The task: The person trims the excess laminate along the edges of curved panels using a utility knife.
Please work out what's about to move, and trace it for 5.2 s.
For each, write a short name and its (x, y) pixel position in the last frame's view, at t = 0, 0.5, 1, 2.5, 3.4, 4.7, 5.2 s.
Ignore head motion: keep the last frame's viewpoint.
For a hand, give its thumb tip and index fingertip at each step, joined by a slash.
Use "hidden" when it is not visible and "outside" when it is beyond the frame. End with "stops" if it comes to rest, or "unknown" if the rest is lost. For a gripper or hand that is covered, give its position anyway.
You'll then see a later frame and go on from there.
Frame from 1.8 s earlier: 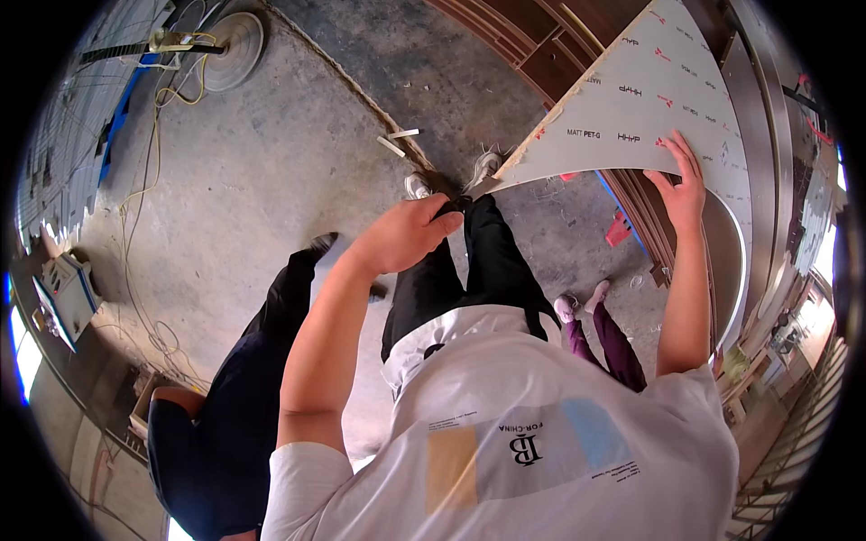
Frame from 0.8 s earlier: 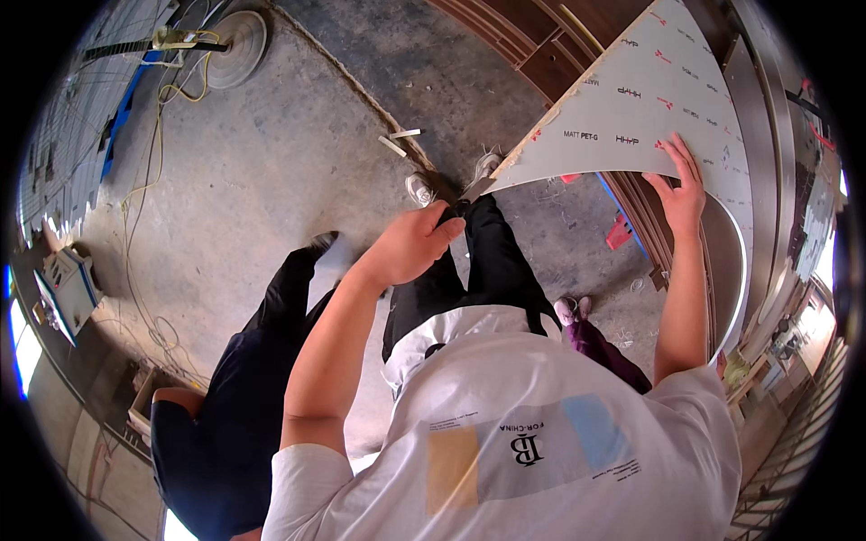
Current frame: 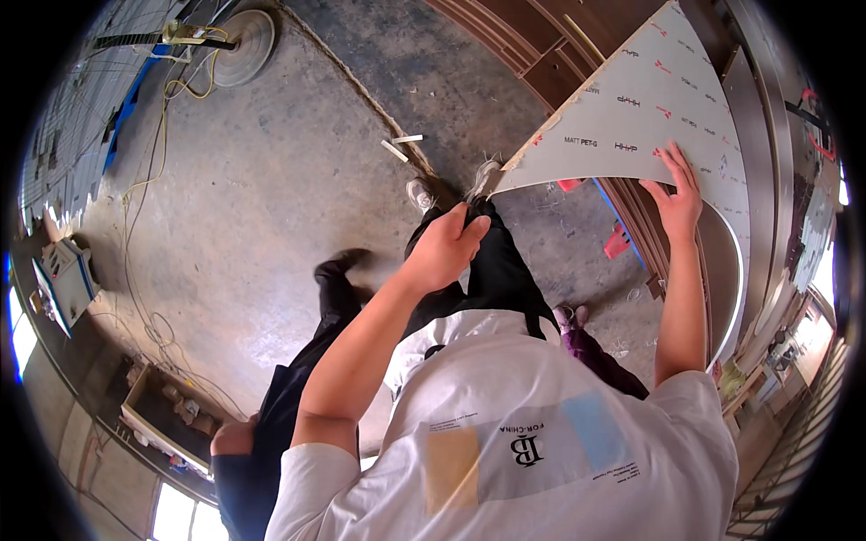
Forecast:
black-handled utility knife: (474, 207) (499, 199) (537, 191) (583, 184) (641, 185) (666, 189) (642, 196)
left hand: (486, 220)/(471, 238) (510, 208)/(500, 227) (545, 202)/(528, 218) (592, 194)/(579, 209) (648, 195)/(636, 206) (670, 198)/(658, 204) (648, 206)/(639, 201)
right hand: (649, 178)/(664, 150) (649, 178)/(664, 150) (648, 178)/(664, 149) (726, 171)/(720, 173) (720, 171)/(715, 174) (728, 226)/(739, 223) (725, 225)/(736, 219)

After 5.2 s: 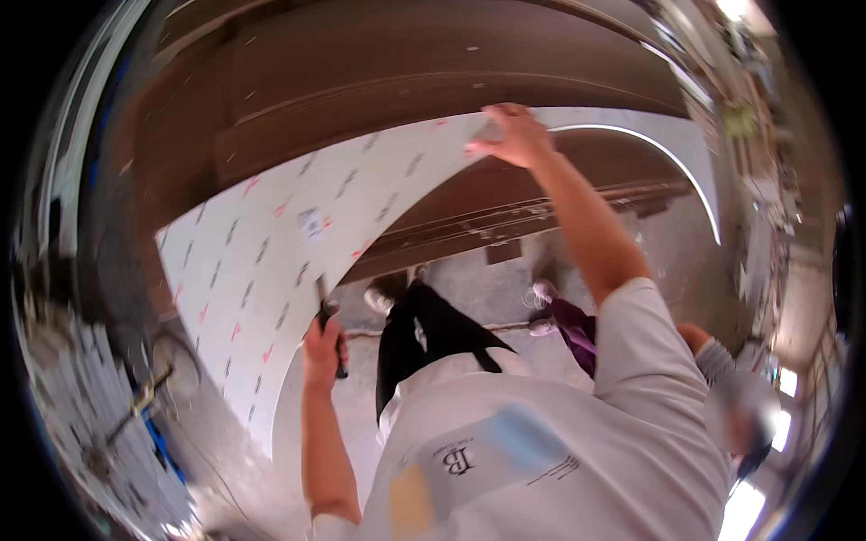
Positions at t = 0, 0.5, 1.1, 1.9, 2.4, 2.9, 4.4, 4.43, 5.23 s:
black-handled utility knife: (326, 316) (343, 311) (352, 301) (392, 244) (426, 211) (402, 231) (510, 344) (510, 345) (518, 307)
left hand: (334, 319)/(338, 312) (350, 315)/(358, 321) (362, 306)/(361, 321) (404, 249)/(406, 260) (438, 215)/(439, 230) (416, 234)/(413, 241) (523, 343)/(512, 341) (523, 344)/(512, 342) (531, 306)/(520, 309)
right hand: (474, 148)/(491, 109) (524, 118)/(539, 99) (533, 117)/(545, 98) (520, 121)/(538, 100) (515, 123)/(534, 104) (505, 130)/(521, 108) (572, 109)/(565, 100) (572, 110)/(565, 100) (582, 115)/(581, 95)

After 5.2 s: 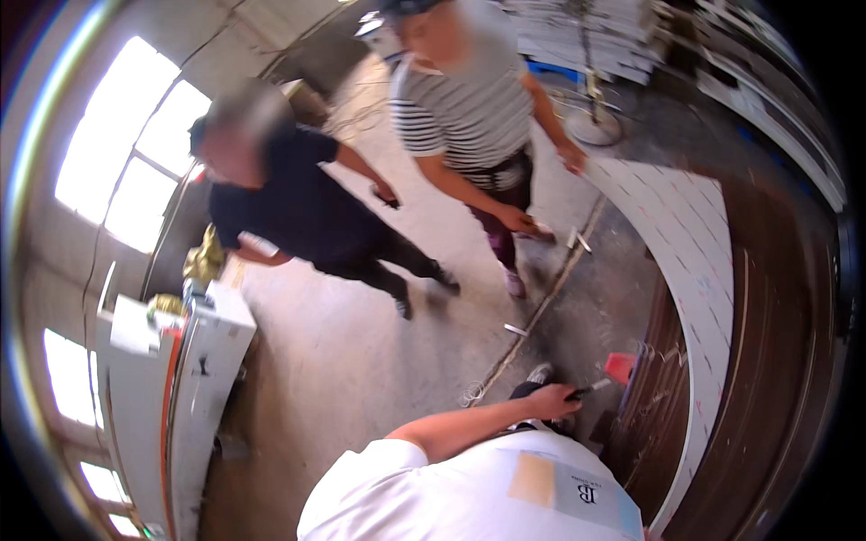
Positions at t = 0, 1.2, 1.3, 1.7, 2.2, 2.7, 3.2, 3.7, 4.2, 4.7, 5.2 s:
black-handled utility knife: (579, 394) (654, 338) (655, 339) (660, 337) (660, 344) (666, 368) (666, 397) (667, 394) (667, 401) (665, 418) (663, 436)
left hand: (578, 403)/(570, 397) (650, 342)/(639, 342) (651, 342)/(640, 341) (654, 339)/(644, 334) (656, 346)/(645, 343) (661, 373)/(650, 366) (661, 402)/(652, 395) (664, 393)/(654, 393) (663, 404)/(654, 402) (661, 422)/(652, 419) (658, 439)/(650, 435)
right hand: (646, 527)/(659, 532) (641, 535)/outside (639, 536)/outside (636, 538)/outside (635, 538)/outside (638, 535)/outside (640, 530)/(643, 538) (643, 533)/(644, 539) (647, 532)/(646, 537) (653, 532)/(652, 534) (655, 532)/(654, 532)

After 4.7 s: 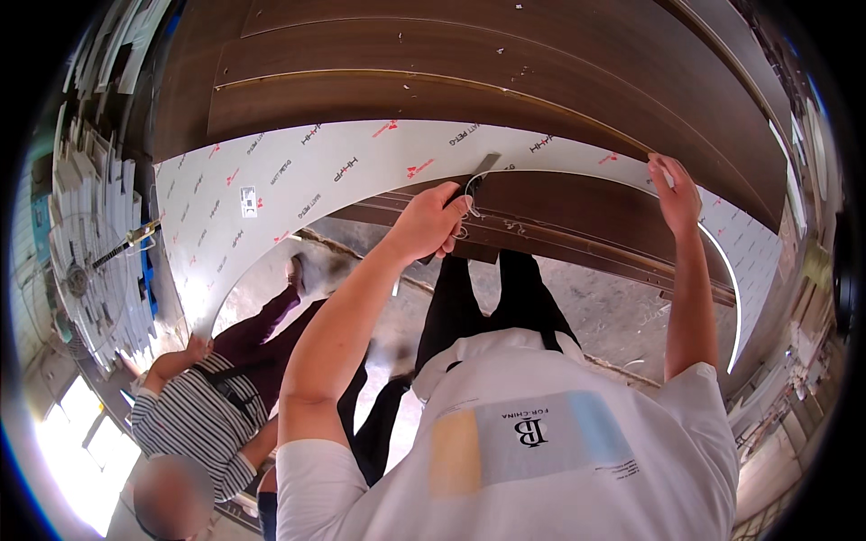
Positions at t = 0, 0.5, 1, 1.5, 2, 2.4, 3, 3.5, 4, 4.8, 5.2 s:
black-handled utility knife: (464, 189) (494, 186) (529, 186) (540, 185) (579, 191) (617, 196) (650, 209) (677, 225) (687, 232) (692, 239) (704, 255)
left hand: (469, 199)/(465, 213) (498, 198)/(491, 211) (535, 197)/(525, 210) (540, 198)/(528, 210) (581, 198)/(568, 211) (619, 207)/(607, 215) (651, 220)/(640, 226) (677, 234)/(668, 240) (686, 240)/(677, 247) (692, 249)/(685, 253) (705, 263)/(697, 267)
right hand: (654, 164)/(656, 156) (655, 165)/(653, 157) (659, 171)/(656, 160) (720, 211)/(722, 200) (718, 209)/(718, 199) (723, 205)/(716, 200) (724, 209)/(716, 199) (728, 214)/(718, 198) (733, 225)/(729, 206) (743, 282)/(757, 259) (742, 281)/(756, 259)

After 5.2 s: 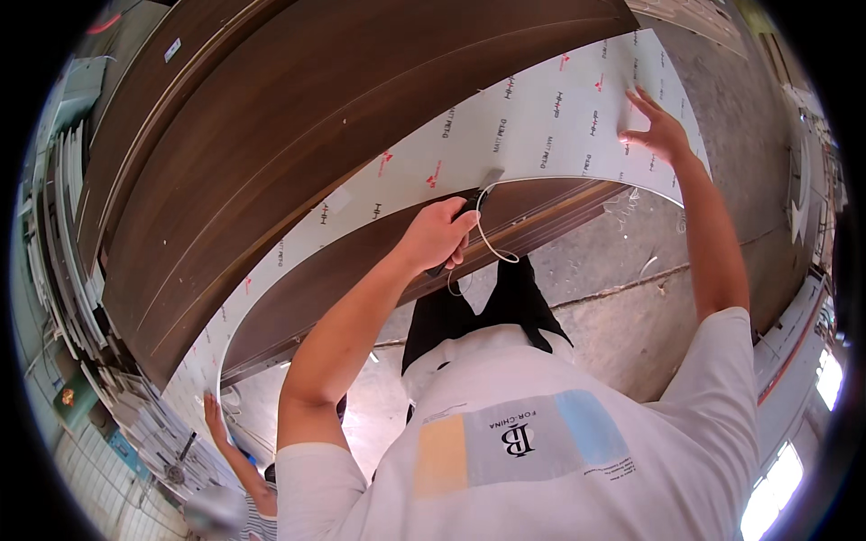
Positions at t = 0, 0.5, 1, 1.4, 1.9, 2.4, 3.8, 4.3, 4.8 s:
black-handled utility knife: (470, 204) (565, 229) (509, 209) (472, 203) (482, 200) (494, 197) (504, 195) (512, 194) (523, 192)
left hand: (475, 216)/(472, 227) (563, 237)/(550, 245) (515, 221)/(508, 230) (481, 211)/(480, 218) (487, 207)/(487, 211) (499, 206)/(496, 210) (506, 204)/(503, 208) (516, 201)/(515, 206) (531, 200)/(527, 204)
right hand: (628, 139)/(627, 90) (622, 140)/(625, 95) (684, 165)/(696, 143) (695, 187)/(706, 183) (624, 196)/(618, 189) (505, 191)/(498, 204) (513, 187)/(504, 197) (522, 185)/(513, 195) (537, 185)/(527, 193)

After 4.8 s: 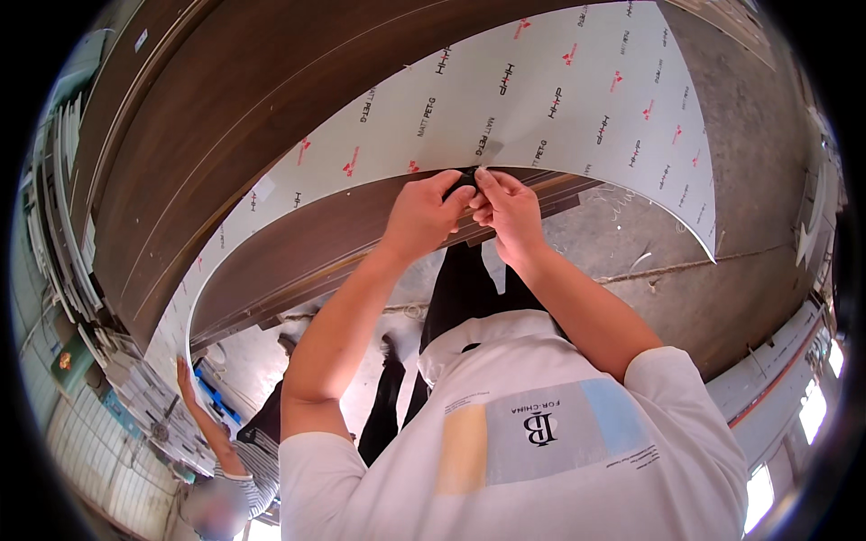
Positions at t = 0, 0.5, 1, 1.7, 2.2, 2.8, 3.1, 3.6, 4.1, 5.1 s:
black-handled utility knife: (464, 180) (465, 181) (475, 180) (574, 221) (531, 190) (545, 182) (543, 182) (543, 181) (549, 184) (553, 184)
left hand: (470, 189)/(469, 193) (471, 192)/(469, 191) (478, 192)/(478, 189) (571, 231)/(564, 225) (538, 199)/(531, 199) (551, 193)/(546, 192) (551, 192)/(543, 192) (549, 193)/(545, 191) (556, 196)/(548, 194) (557, 195)/(550, 195)
right hand: (482, 172)/(472, 180) (591, 171)/(583, 166) (711, 212)/(705, 227) (708, 214)/(705, 233) (705, 213)/(700, 228) stops

